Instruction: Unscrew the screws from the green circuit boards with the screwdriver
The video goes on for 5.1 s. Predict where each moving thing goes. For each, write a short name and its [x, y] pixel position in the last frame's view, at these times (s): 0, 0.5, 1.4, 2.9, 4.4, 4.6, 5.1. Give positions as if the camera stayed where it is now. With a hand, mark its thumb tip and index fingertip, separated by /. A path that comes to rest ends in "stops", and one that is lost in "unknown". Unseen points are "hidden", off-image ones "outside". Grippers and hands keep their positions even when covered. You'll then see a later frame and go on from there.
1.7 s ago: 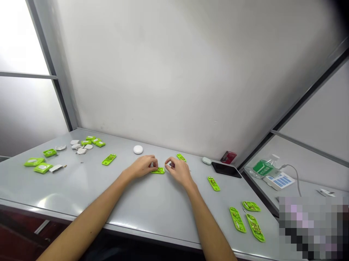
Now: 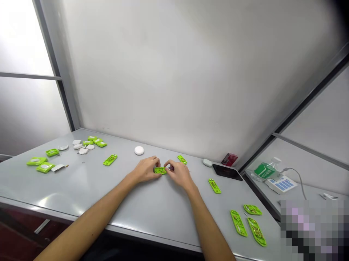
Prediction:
left hand: [160, 173]/[158, 168] [160, 174]/[158, 169] [160, 174]/[154, 169] [159, 166]/[157, 168] [160, 163]/[159, 165] [161, 162]/[159, 163] [162, 165]/[162, 165]
right hand: [168, 169]/[165, 168] [165, 169]/[163, 170] [171, 155]/[167, 164] [163, 163]/[166, 173] [173, 164]/[172, 167] [172, 175]/[170, 174] [170, 170]/[169, 170]

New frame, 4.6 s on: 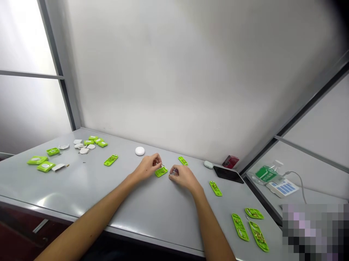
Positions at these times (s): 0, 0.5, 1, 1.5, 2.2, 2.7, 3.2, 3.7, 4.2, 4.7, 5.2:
right hand: [172, 177]/[171, 175] [171, 171]/[169, 172] [169, 171]/[168, 172] [169, 171]/[167, 172] [167, 168]/[166, 168] [166, 167]/[165, 168] [167, 167]/[167, 166] [168, 166]/[167, 166] [168, 167]/[167, 165] [168, 166]/[168, 165] [169, 163]/[167, 163]

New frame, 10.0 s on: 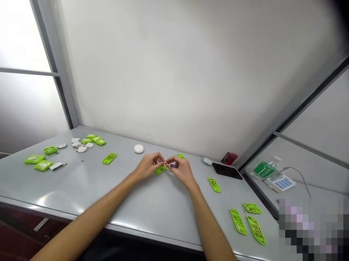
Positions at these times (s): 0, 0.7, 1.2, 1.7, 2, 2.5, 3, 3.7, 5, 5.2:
left hand: [166, 162]/[164, 163] [162, 175]/[160, 168] [161, 168]/[163, 170] stops
right hand: [166, 163]/[165, 163] [168, 166]/[167, 167] [165, 168]/[164, 170] [163, 168]/[163, 171] [164, 169]/[163, 170] [167, 168]/[165, 168] [167, 168]/[166, 169] [169, 167]/[169, 168] [165, 170]/[165, 171] [165, 170]/[164, 171]

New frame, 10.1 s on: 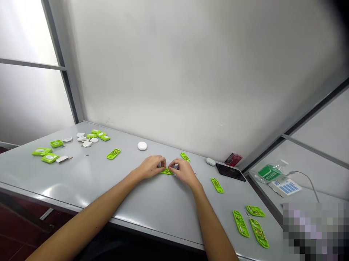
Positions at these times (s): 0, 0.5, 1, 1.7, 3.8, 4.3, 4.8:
small purple-handled screwdriver: [176, 166] [187, 165] [186, 165] [184, 165] [177, 164] stops
left hand: [166, 167]/[164, 168] [162, 174]/[171, 164] [169, 180]/[166, 165] [169, 176]/[165, 167] unknown
right hand: [171, 168]/[169, 169] [181, 169]/[179, 167] [182, 168]/[179, 165] [181, 168]/[178, 168] [171, 164]/[169, 164] stops

